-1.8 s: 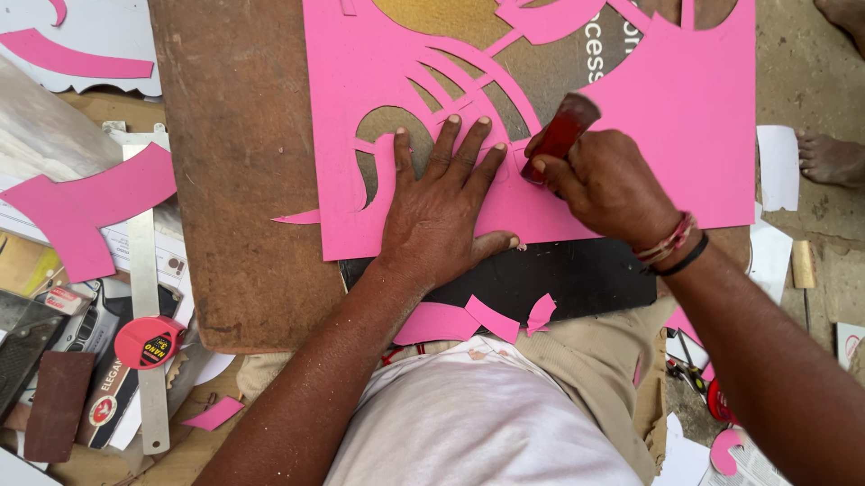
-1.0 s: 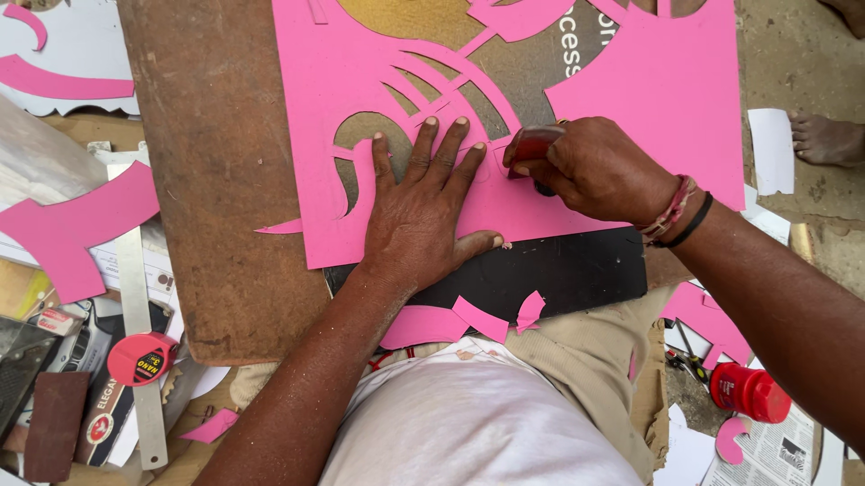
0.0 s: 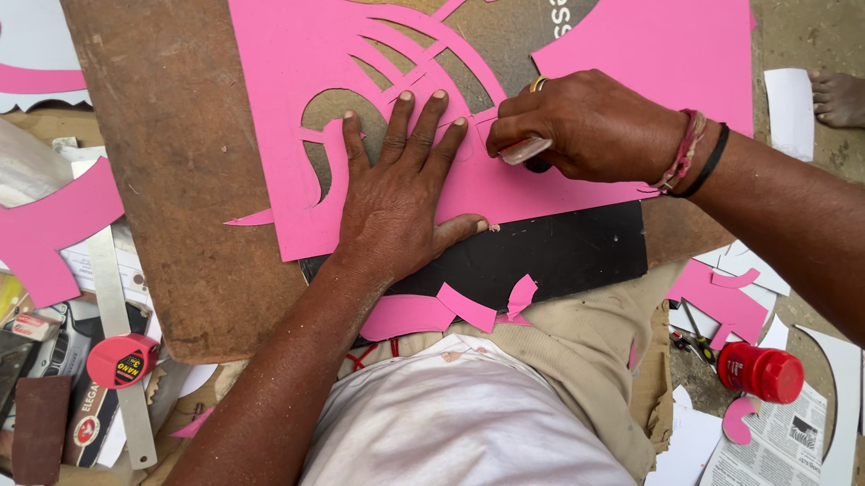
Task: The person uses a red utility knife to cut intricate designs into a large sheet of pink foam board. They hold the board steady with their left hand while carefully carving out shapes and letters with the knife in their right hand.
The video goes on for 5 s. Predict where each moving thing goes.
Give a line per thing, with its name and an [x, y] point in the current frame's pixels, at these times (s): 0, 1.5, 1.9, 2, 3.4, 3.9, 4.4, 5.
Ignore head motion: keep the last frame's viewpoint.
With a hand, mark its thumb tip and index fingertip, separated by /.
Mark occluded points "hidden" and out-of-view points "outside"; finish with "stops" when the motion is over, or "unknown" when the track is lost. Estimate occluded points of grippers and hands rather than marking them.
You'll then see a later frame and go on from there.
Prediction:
red utility knife: [524, 150] [621, 112] [590, 128] [587, 127] [588, 134] [621, 151] [627, 171] [620, 190]
brown wooden lap board: [392, 97] [392, 97] [392, 97] [392, 97] [392, 97] [402, 54] [386, 53] [396, 78]
left hand: [486, 233]/[458, 121] [484, 226]/[453, 115] [482, 228]/[453, 116] [481, 229]/[452, 118] [491, 217]/[459, 111] [230, 128]/[132, 84] [175, 135]/[97, 103] [174, 118]/[127, 100]
right hand: [541, 154]/[499, 145] [566, 121]/[557, 116] [543, 136]/[543, 126] [540, 135]/[540, 125] [550, 132]/[533, 129] [584, 138]/[568, 130] [597, 167]/[571, 158] [590, 174]/[570, 152]

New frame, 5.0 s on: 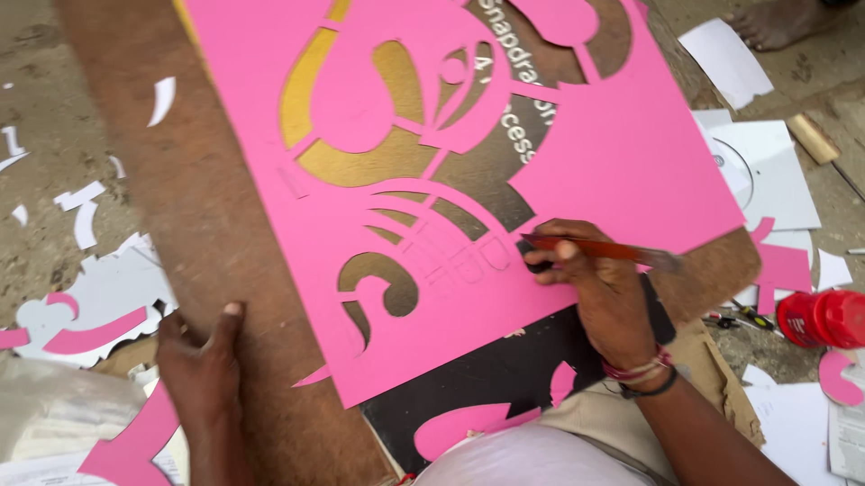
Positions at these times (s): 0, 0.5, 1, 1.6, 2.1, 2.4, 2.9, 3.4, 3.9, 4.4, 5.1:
red utility knife: [599, 250] [576, 226] [560, 199] [564, 201] [547, 208] [538, 203] [553, 213] [514, 321] [583, 273] [581, 272] [601, 273]
small rounded pink foam cutout: [495, 254] [495, 254] [495, 254] [495, 254] [495, 254] [495, 254] [495, 254] [483, 274] hidden hidden [513, 380]
left hand: [236, 303]/[203, 299] [454, 304]/[406, 245] [514, 342]/[459, 241] [513, 340]/[459, 240] [512, 336]/[461, 239] [510, 337]/[464, 241] [513, 337]/[462, 242] [513, 337]/[464, 239] [509, 330]/[480, 254] [504, 331]/[487, 262] [477, 337]/[429, 264]
right hand: [566, 246]/[546, 229] [542, 235]/[533, 228] [528, 218]/[524, 214] [532, 216]/[526, 212] [520, 218]/[518, 215] [517, 225]/[520, 236] [521, 234]/[514, 235] [501, 302]/[495, 289] [549, 270]/[540, 258] [547, 268]/[536, 258] [561, 268]/[552, 255]

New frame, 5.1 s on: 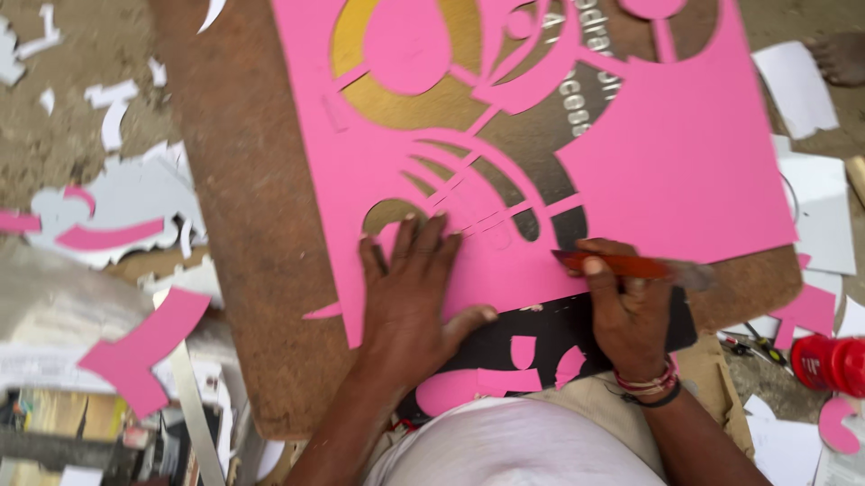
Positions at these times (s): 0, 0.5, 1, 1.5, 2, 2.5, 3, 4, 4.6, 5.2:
red utility knife: [632, 267] [588, 207] [545, 192] [539, 184] [551, 183] [543, 186] [540, 189] [529, 194] [532, 204] [522, 216]
large pink foam board sheet: [519, 132] [502, 125] [492, 134] stops
right hand: [592, 257]/[584, 243] [542, 215]/[534, 207] [509, 205]/[504, 198] [508, 200]/[504, 194] [517, 198]/[515, 191] [509, 202]/[508, 196] [507, 203]/[503, 192] [504, 220]/[505, 217] [517, 227]/[558, 244] [527, 232]/[492, 224]

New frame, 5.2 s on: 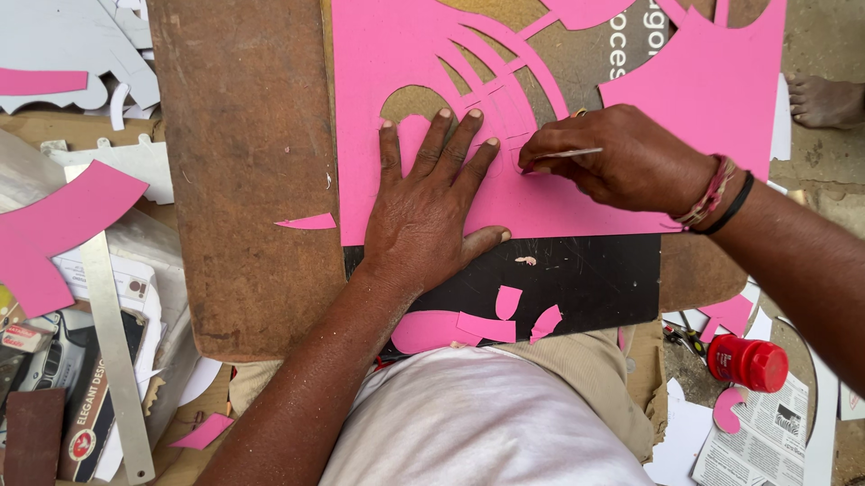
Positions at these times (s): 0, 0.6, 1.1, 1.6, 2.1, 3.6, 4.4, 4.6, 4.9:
red utility knife: [558, 155] [560, 166] [628, 97] [592, 118] [566, 101] [564, 133] [548, 139] [550, 152] [551, 162]
right hand: [556, 173]/[524, 155] [571, 181]/[528, 162] [569, 130]/[556, 123] [549, 131]/[543, 125] [538, 121]/[537, 122] [538, 157]/[563, 185] [536, 164]/[563, 176] [540, 171]/[523, 160] [570, 175]/[525, 162]

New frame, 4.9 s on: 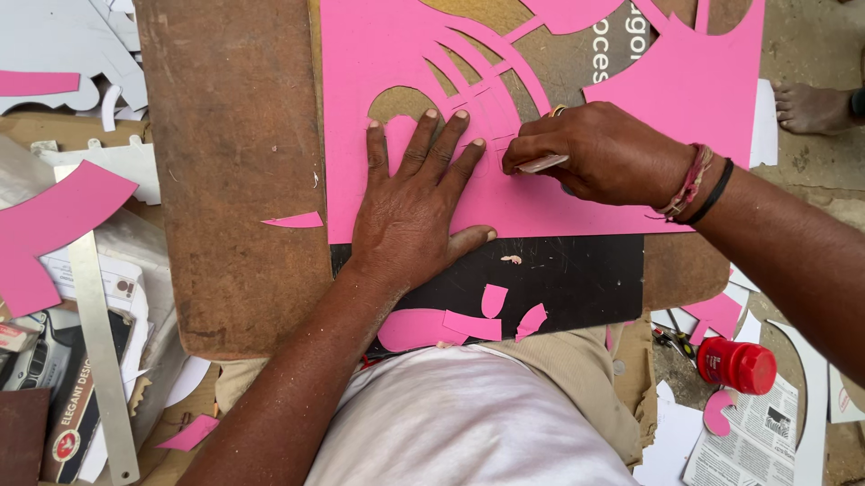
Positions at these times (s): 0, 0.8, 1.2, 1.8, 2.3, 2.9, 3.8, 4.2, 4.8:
red utility knife: [537, 163] [611, 128] [611, 129] [592, 116] [594, 138] [600, 161] [604, 177] [626, 159] [603, 136]
left hand: [494, 242]/[476, 142] [500, 239]/[478, 141] [503, 241]/[482, 140] [503, 247]/[506, 142] stops
right hand: [555, 176]/[510, 163] [570, 134]/[561, 128] [567, 131]/[560, 125] [559, 126]/[554, 121] [559, 145]/[552, 138] [563, 163]/[550, 165] [565, 173]/[555, 173] [587, 150]/[574, 147] [564, 139]/[558, 132]

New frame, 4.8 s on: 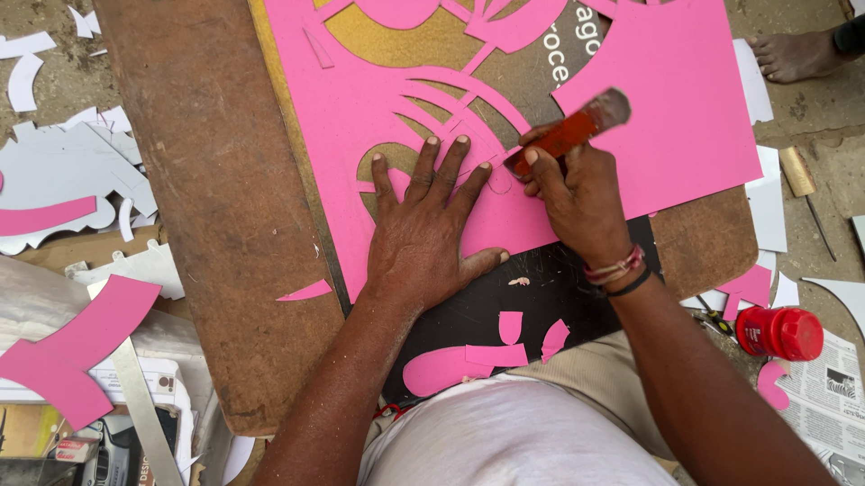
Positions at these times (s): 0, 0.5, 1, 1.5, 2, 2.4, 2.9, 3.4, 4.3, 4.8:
red utility knife: [568, 134] [556, 136] [577, 152] [584, 169] [579, 165] [578, 166] [580, 171] [582, 167] [552, 134] [533, 141]
left hand: [502, 264]/[482, 165] [499, 263]/[480, 168] [501, 264]/[481, 169] [502, 264]/[480, 167] [500, 264]/[481, 171] [499, 265]/[480, 172] [500, 264]/[479, 169] [501, 264]/[480, 169] [515, 256]/[462, 159] [514, 256]/[461, 159]
right hand: [531, 146]/[525, 140] [530, 156]/[526, 162] [542, 168]/[529, 177] [545, 176]/[539, 177] [540, 175]/[529, 187] [542, 172]/[532, 181] [548, 170]/[535, 179] [549, 170]/[535, 180] [523, 151]/[507, 149] [517, 159]/[491, 156]

